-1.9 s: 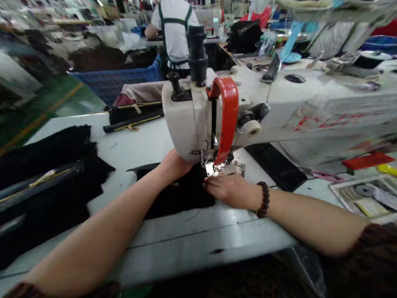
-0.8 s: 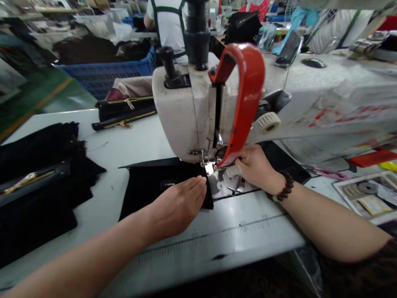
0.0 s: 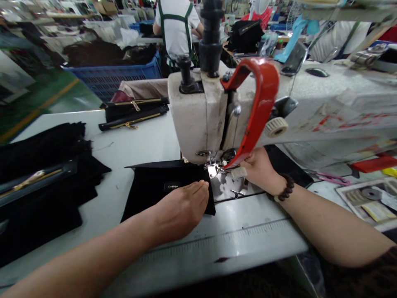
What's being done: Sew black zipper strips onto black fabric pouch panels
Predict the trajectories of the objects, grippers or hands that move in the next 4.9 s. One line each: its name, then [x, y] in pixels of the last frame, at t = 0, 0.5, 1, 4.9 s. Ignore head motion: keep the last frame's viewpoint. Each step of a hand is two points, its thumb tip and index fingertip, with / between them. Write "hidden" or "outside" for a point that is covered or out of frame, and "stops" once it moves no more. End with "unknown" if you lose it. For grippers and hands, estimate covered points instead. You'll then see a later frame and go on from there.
left hand: [201, 203]/[211, 193] [202, 203]/[211, 194] [203, 202]/[211, 194] [198, 159]/[202, 157]

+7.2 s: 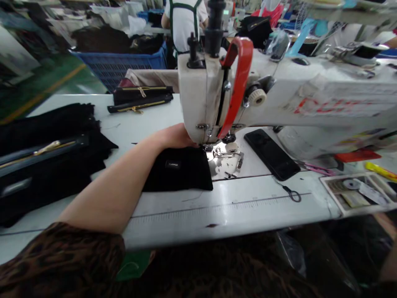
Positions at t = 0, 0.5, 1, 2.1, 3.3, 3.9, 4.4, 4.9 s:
black fabric pouch panel with zipper strip: [174, 168] [175, 167] [174, 166] [170, 162] [168, 156] stops
left hand: [196, 146]/[202, 138] [197, 143]/[201, 141] [196, 142]/[200, 140] [199, 189]/[205, 176] [187, 158]/[196, 154] [194, 175]/[206, 171] [196, 173]/[205, 167] [197, 177]/[205, 172]

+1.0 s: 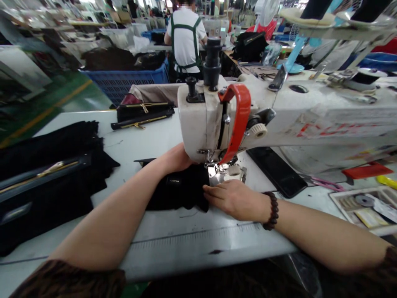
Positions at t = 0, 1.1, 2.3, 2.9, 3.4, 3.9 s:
black fabric pouch panel with zipper strip: [176, 185] [172, 181] [170, 175] stops
left hand: [198, 157]/[202, 155] [202, 209]/[208, 195] [189, 177]/[198, 172] [197, 194]/[209, 188] [198, 192]/[208, 184] [199, 196]/[207, 191]
right hand: [214, 200]/[204, 197] [241, 196]/[230, 186] [210, 200]/[209, 199] [209, 207]/[212, 210] [216, 201]/[214, 202] [215, 209]/[214, 203]

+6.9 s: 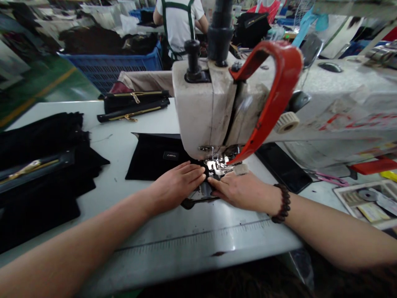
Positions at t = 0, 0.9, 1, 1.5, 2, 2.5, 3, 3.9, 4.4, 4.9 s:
black fabric pouch panel with zipper strip: [169, 158] [167, 151] [168, 150] [154, 178] [158, 198] [163, 199] [187, 219] [182, 222] [187, 237] [190, 224]
left hand: [196, 183]/[205, 178] [199, 167]/[202, 165] [198, 166]/[202, 165] [198, 177]/[201, 175] [199, 180]/[201, 181] [198, 179]/[198, 177] [184, 228]/[184, 198] [163, 247]/[165, 264] [180, 238]/[183, 229] [206, 288]/[223, 259]
right hand: [213, 192]/[211, 181] [211, 186]/[209, 174] [211, 186]/[209, 173] [211, 186]/[209, 173] [211, 185]/[208, 173] [212, 186]/[209, 175] [231, 253]/[223, 234] [211, 231]/[206, 202] [217, 237]/[207, 223] [231, 274]/[234, 258]

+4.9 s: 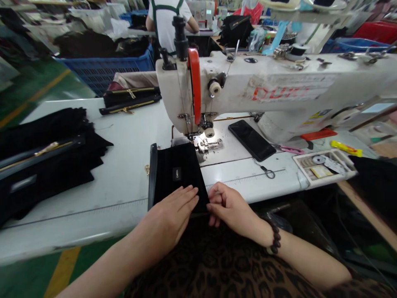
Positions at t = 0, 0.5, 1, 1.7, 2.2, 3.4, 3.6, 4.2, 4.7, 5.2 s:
black fabric pouch panel with zipper strip: [177, 178] [177, 180] [178, 180] [177, 176] [176, 171] [170, 141] [170, 138] [168, 134] [167, 133] [166, 129]
left hand: [187, 211]/[201, 199] [191, 213]/[204, 201] [194, 218]/[205, 204] [190, 214]/[204, 200] [189, 209]/[201, 198] [184, 163]/[192, 159] [186, 157]/[192, 155] [183, 154]/[189, 154] [182, 154]/[190, 153] unknown
right hand: [206, 208]/[209, 199] [209, 212]/[213, 204] [209, 210]/[214, 203] [212, 213]/[205, 209] [208, 206]/[203, 206] [195, 162]/[198, 165] [195, 158]/[198, 162] [197, 156]/[199, 157] [196, 158]/[195, 156] [196, 155]/[195, 152]

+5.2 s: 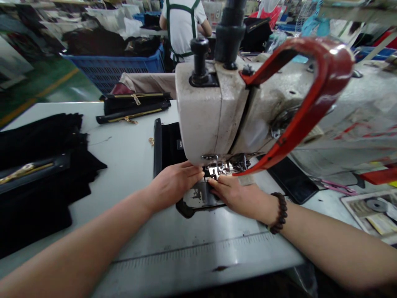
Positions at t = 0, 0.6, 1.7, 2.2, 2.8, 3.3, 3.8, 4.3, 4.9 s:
black fabric pouch panel with zipper strip: [176, 150] [173, 147] [164, 209] [166, 212] [168, 215] [168, 214] [169, 197] [168, 191] [170, 182]
right hand: [214, 189]/[210, 182] [213, 189]/[210, 182] [218, 212]/[216, 211] [232, 220]/[216, 210] [226, 235]/[227, 235] [225, 231]/[226, 233] [220, 210]/[220, 212] [219, 205]/[222, 209] [215, 196]/[218, 184]

